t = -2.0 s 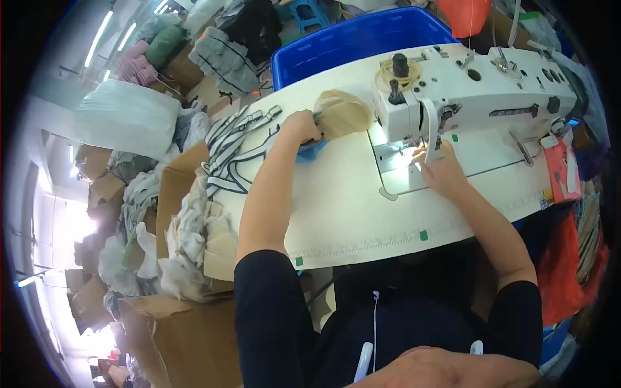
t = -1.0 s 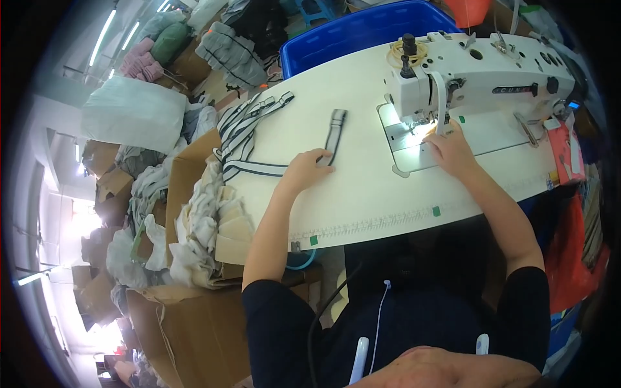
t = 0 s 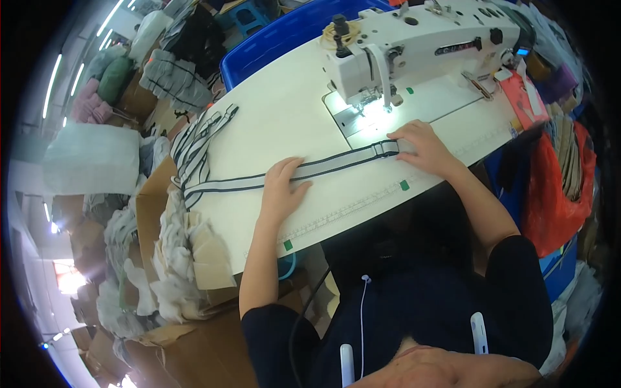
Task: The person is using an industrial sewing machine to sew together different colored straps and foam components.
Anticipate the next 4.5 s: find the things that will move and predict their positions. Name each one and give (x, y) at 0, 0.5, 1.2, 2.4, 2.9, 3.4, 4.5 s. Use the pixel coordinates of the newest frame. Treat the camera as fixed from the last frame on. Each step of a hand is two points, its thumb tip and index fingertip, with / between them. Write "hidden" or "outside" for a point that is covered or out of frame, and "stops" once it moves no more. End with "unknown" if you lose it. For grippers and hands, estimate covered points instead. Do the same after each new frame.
gray navy-edged strap with buckle: (309, 171) (290, 173) (284, 155) (282, 164) (282, 164) (282, 164) (284, 176)
beige zipper panel with blue lining: hidden hidden hidden (399, 163) (396, 164) (334, 178) (340, 179)
left hand: (308, 185)/(303, 161) (286, 181)/(283, 167) (271, 153)/(269, 158) (351, 185)/(346, 162) (350, 203)/(354, 186) (288, 207)/(281, 210) (361, 148)/(362, 131)
right hand: (400, 157)/(392, 136) (402, 157)/(396, 151) (398, 140)/(397, 128) (406, 166)/(395, 154) (445, 140)/(437, 132) (401, 177)/(390, 167) (393, 171)/(392, 169)

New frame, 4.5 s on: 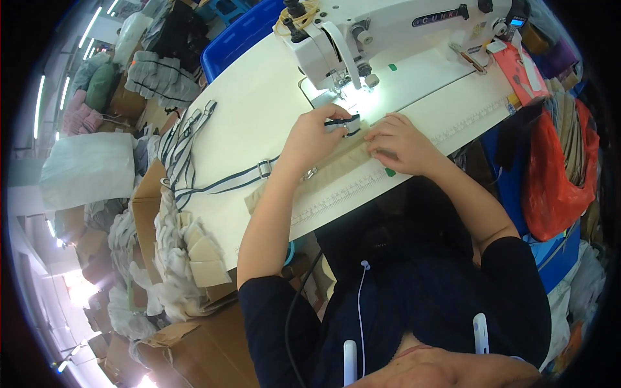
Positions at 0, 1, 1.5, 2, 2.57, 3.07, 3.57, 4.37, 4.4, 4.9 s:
gray navy-edged strap with buckle: (264, 169) (266, 177) (266, 177) (255, 161) (256, 157) stops
beige zipper panel with blue lining: (323, 167) (299, 178) (299, 181) (287, 164) (286, 161) (288, 161) (287, 162) (288, 162) (288, 162) (284, 157)
left hand: (342, 132)/(342, 114) (360, 144)/(356, 130) (361, 145)/(357, 132) (349, 132)/(345, 120) (347, 128)/(343, 118) (349, 128)/(347, 119) (349, 128)/(347, 119) (350, 128)/(347, 119) (350, 128)/(347, 119) (347, 123)/(344, 114)
right hand: (379, 155)/(378, 152) (391, 144)/(381, 146) (392, 145)/(382, 146) (381, 133)/(368, 135) (383, 136)/(368, 132) (383, 136)/(367, 132) (384, 129)/(371, 128) (382, 128)/(370, 129) (382, 128)/(370, 129) (379, 125)/(365, 125)

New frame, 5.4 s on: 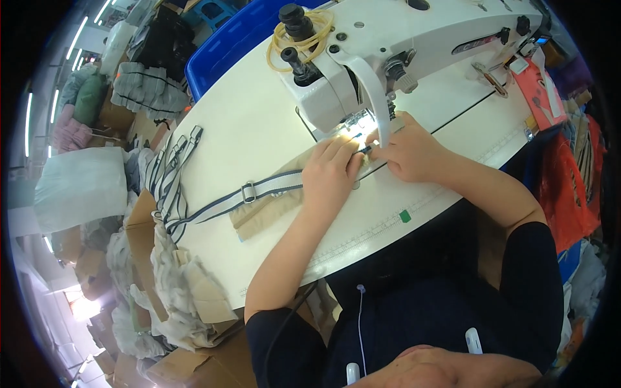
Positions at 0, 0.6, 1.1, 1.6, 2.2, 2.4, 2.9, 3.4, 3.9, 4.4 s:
gray navy-edged strap with buckle: (248, 192) (245, 184) (244, 183) (242, 178) (272, 165) (267, 197) (62, 198) (182, 210) (344, 195) (401, 194)
beige zipper panel with blue lining: (288, 192) (284, 183) (284, 183) (277, 179) (286, 170) (275, 205) (194, 193) (108, 172) (262, 220) (288, 262)
left hand: (361, 157)/(356, 148) (348, 144)/(342, 134) (350, 142)/(343, 133) (341, 133)/(330, 132) (280, 184)/(261, 156) (275, 217)/(265, 199) (41, 168)/(56, 109) (68, 206)/(66, 194) (253, 227)/(261, 212) (433, 234)/(411, 150)
right hand: (389, 156)/(380, 157) (386, 145)/(370, 146) (388, 146)/(369, 143) (382, 140)/(361, 128) (386, 139)/(369, 136) (387, 137)/(370, 135) (253, 273)/(225, 187) (343, 198)/(314, 175) (505, 102)/(500, 92) (537, 166)/(538, 159)

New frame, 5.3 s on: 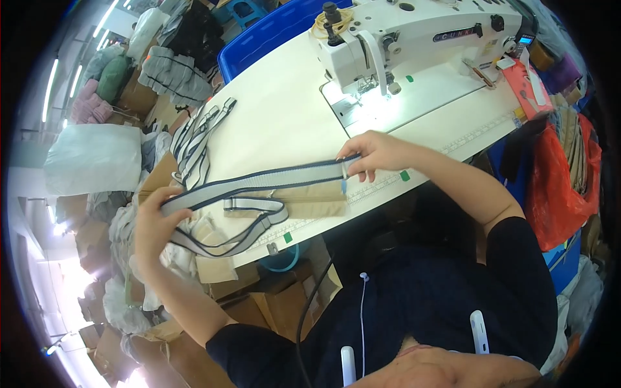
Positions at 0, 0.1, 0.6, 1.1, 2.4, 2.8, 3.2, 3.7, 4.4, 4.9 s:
gray navy-edged strap with buckle: (228, 189) (243, 189) (270, 177) (282, 164) (280, 170) (284, 167) (286, 168) (282, 167) (282, 152) (282, 152)
beige zipper panel with blue lining: (301, 202) (301, 202) (315, 179) (324, 165) (316, 164) (319, 160) (320, 160) (320, 158) (319, 143) (320, 141)
left hand: (188, 217)/(177, 193) (216, 204)/(201, 173) (351, 156)/(342, 131) (373, 146)/(366, 120) (370, 145)/(364, 130) (370, 150)/(365, 136) (374, 151)/(371, 140) (374, 151)/(373, 138) (370, 138)/(368, 125) (370, 138)/(370, 124)
right hand: (348, 174)/(339, 165) (338, 189)/(330, 177) (367, 134)/(362, 120) (397, 141)/(394, 130) (399, 160)/(390, 154) (397, 160)/(388, 155) (396, 159)/(387, 154) (398, 158)/(389, 153) (397, 139)/(387, 141) (397, 129)/(387, 127)

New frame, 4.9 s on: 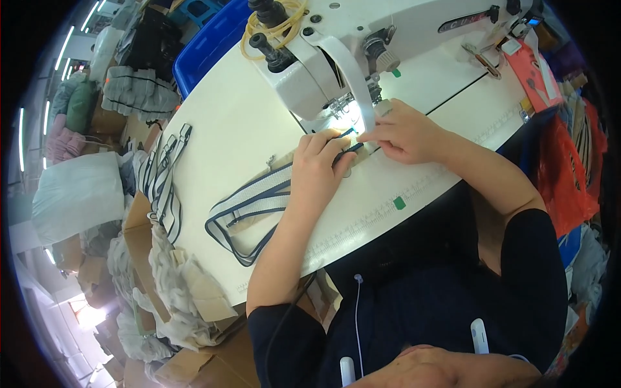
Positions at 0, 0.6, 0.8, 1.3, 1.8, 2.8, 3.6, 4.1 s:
gray navy-edged strap with buckle: (247, 196) (247, 198) (247, 198) (248, 195) (246, 196) (242, 181) stops
beige zipper panel with blue lining: (289, 176) (287, 178) (288, 178) (290, 176) (287, 177) (277, 161) (272, 154) (271, 151)
left hand: (350, 157)/(348, 141) (347, 156)/(348, 141) (347, 156)/(346, 140) (348, 158)/(346, 144) (346, 155)/(344, 144) (335, 139)/(332, 127) (329, 123)/(324, 113) (324, 119)/(316, 114)
right hand: (383, 142)/(369, 143) (381, 139)/(366, 145) (381, 140)/(365, 145) (383, 143)/(361, 146) (381, 138)/(358, 143) (375, 131)/(354, 131) (376, 129)/(359, 124) (377, 127)/(361, 125)

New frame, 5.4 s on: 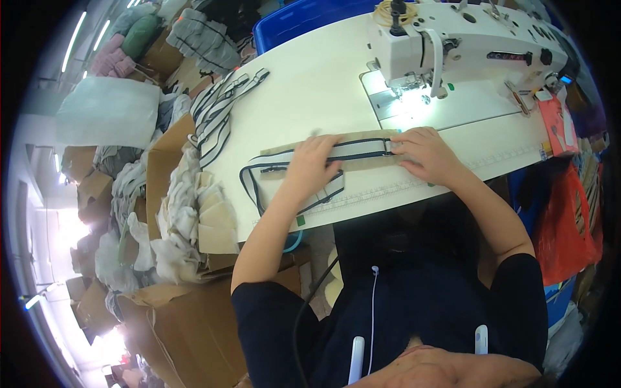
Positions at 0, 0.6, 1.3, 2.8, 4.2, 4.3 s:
gray navy-edged strap with buckle: (277, 161) (275, 167) (273, 150) (259, 155) (262, 160) (259, 162)
beige zipper panel with blue lining: (342, 153) (331, 149) (329, 157) (343, 135) stops
plain beige fabric strip: hidden (218, 238) (226, 234) (337, 188) hidden hidden
left hand: (337, 163)/(340, 138) (278, 209)/(274, 206) (230, 239)/(227, 227) (328, 157)/(326, 128) (312, 160)/(320, 140) (312, 162)/(316, 140)
right hand: (405, 165)/(398, 152) (411, 157)/(404, 145) (412, 156)/(403, 145) (389, 143)/(393, 132) (516, 270)/(520, 264) (516, 304)/(524, 303)

